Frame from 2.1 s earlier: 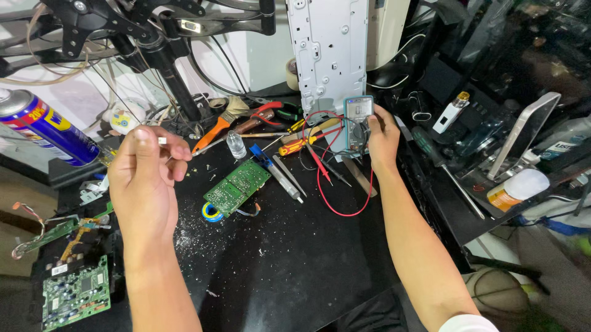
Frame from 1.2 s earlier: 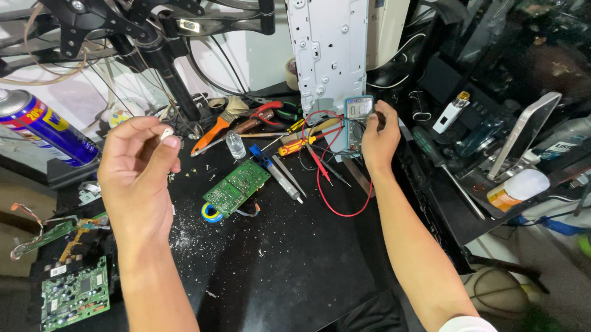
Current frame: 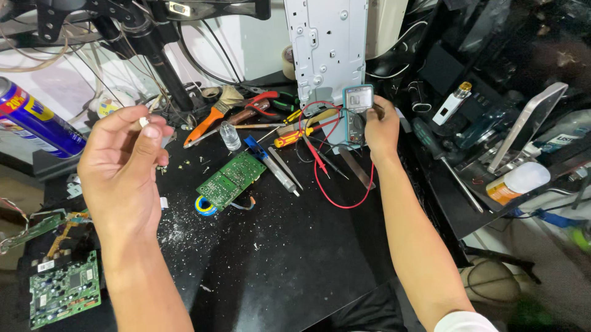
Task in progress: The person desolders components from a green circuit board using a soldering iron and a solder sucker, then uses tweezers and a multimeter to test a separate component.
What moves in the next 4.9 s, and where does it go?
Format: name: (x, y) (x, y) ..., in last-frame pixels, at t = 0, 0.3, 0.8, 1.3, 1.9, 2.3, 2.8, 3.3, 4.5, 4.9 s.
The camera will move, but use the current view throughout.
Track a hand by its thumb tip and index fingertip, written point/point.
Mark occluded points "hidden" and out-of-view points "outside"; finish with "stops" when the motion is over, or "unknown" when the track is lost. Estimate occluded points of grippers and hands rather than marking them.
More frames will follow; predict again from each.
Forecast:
small white ceramic component: (144, 122) (151, 125) (156, 125) (167, 133) (183, 137) (148, 126) (146, 125) (143, 125) (163, 127) (161, 130)
red and black multimeter probes: (324, 160) (324, 160) (324, 160) (313, 145) (218, 94) (192, 109) (209, 111) (225, 96) (232, 95) (235, 94)
left hand: (154, 129)/(142, 112) (161, 131)/(150, 116) (161, 133)/(153, 115) (177, 138)/(173, 131) (196, 139)/(195, 138) (154, 127)/(152, 120) (145, 128)/(151, 118) (137, 126)/(143, 117) (170, 135)/(160, 114) (167, 140)/(157, 118)
right hand: (370, 109)/(370, 98) (371, 107)/(371, 96) (316, 130)/(318, 122) (315, 156)/(319, 149) (218, 93)/(215, 92) (186, 109)/(191, 91) (216, 102)/(206, 95) (220, 95)/(215, 81) (233, 89)/(222, 80) (236, 89)/(226, 81)

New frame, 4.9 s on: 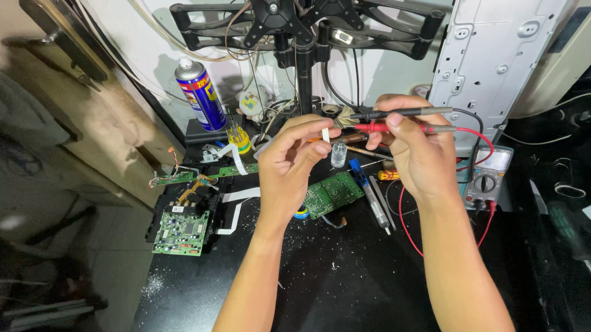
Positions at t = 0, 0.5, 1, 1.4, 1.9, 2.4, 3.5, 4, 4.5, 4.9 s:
small white ceramic component: (326, 135) (334, 144) (335, 177) (332, 184) (336, 191) (333, 175) (340, 108) (352, 118) stops
red and black multimeter probes: (388, 121) (390, 119) (392, 119) (390, 119) (390, 119) (390, 119) (402, 116) (406, 117) stops
left hand: (328, 144)/(326, 124) (332, 153)/(331, 129) (321, 177)/(336, 143) (315, 187)/(339, 152) (319, 197)/(343, 159) (320, 193)/(338, 160) (335, 115)/(342, 92) (343, 123)/(350, 110) stops
right hand: (393, 117)/(387, 108) (396, 117)/(388, 106) (397, 116)/(390, 105) (396, 115)/(388, 104) (396, 115)/(389, 104) (393, 117)/(387, 106) (408, 112)/(400, 102) (410, 114)/(401, 102) (413, 115)/(404, 104) (418, 115)/(410, 104)

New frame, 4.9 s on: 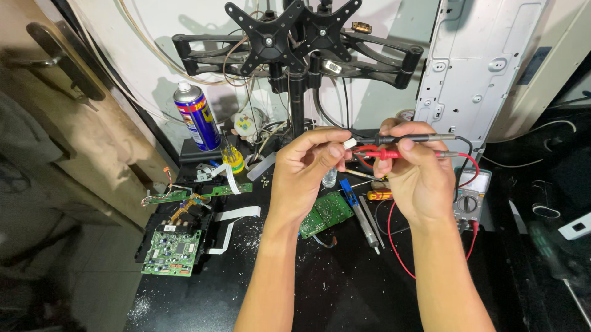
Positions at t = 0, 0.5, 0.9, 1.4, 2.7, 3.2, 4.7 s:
small white ceramic component: (349, 144) (352, 148) (350, 152) (351, 161) (354, 156) stops
red and black multimeter probes: (399, 147) (400, 148) (400, 151) (395, 159) stops
left hand: (340, 148)/(346, 136) (344, 152)/(351, 138) (345, 164)/(355, 142) (345, 169)/(354, 157) (348, 167)/(356, 148) (348, 165)/(356, 150) (349, 166)/(352, 141)
right hand: (407, 143)/(399, 132) (402, 144)/(397, 134) (403, 149)/(397, 137) (393, 158)/(387, 151) stops

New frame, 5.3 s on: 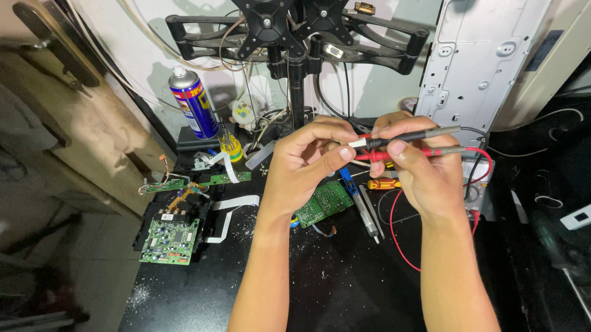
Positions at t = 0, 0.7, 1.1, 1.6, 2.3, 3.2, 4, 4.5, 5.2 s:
small white ceramic component: (357, 143) (344, 118) (339, 115) (336, 116) (337, 120) (341, 123) (345, 126) stops
red and black multimeter probes: (398, 147) (392, 134) (384, 137) (377, 132) (387, 132) stops
left hand: (351, 154)/(353, 139) (336, 123)/(343, 112) (332, 123)/(335, 112) (329, 121)/(331, 113) (326, 123)/(330, 115) (331, 124)/(337, 113) (335, 126)/(344, 116) stops
right hand: (393, 145)/(387, 138) (386, 132)/(381, 122) (370, 137)/(363, 110) (380, 129)/(368, 117) (398, 130)/(387, 110) (397, 128)/(384, 111) (403, 124)/(389, 112) stops

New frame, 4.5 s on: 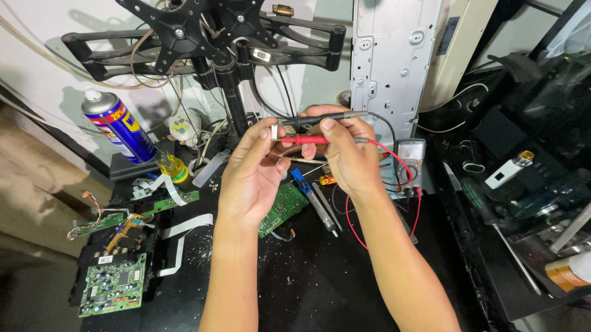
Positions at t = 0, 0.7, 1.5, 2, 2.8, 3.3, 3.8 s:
small white ceramic component: (274, 132) (274, 132) (277, 133) (278, 137) (276, 145) (273, 148) (271, 151)
red and black multimeter probes: (317, 129) (316, 129) (315, 130) (314, 132) (311, 137) stops
left hand: (263, 134)/(271, 123) (264, 134)/(271, 124) (278, 147)/(275, 123) (281, 151)/(274, 125) (273, 158)/(271, 137) (273, 159)/(270, 140) (270, 160)/(270, 141)
right hand: (327, 121)/(312, 114) (326, 121)/(312, 113) (327, 118)/(310, 114) (327, 120)/(310, 115) (322, 124)/(305, 123) (321, 126)/(304, 122) (318, 128)/(301, 127)

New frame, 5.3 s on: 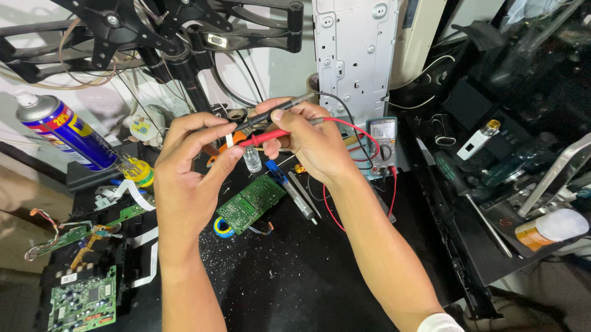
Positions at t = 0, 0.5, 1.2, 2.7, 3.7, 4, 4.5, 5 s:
small white ceramic component: (229, 140) (229, 141) (229, 141) (216, 135) hidden hidden (255, 140) (271, 110)
red and black multimeter probes: (270, 126) (270, 127) (269, 126) (283, 115) (308, 170) (299, 182) stops
left hand: (240, 150)/(232, 125) (242, 150)/(231, 125) (240, 151)/(231, 125) (228, 141)/(218, 124) (182, 134)/(204, 161) (234, 149)/(236, 173) (219, 137)/(245, 168) (271, 219)/(254, 184)
right hand: (277, 112)/(260, 114) (276, 113)/(259, 114) (276, 112)/(260, 114) (291, 102)/(273, 103) (300, 155)/(322, 161) (267, 161)/(253, 138) (255, 146)/(251, 137) (271, 119)/(266, 102)

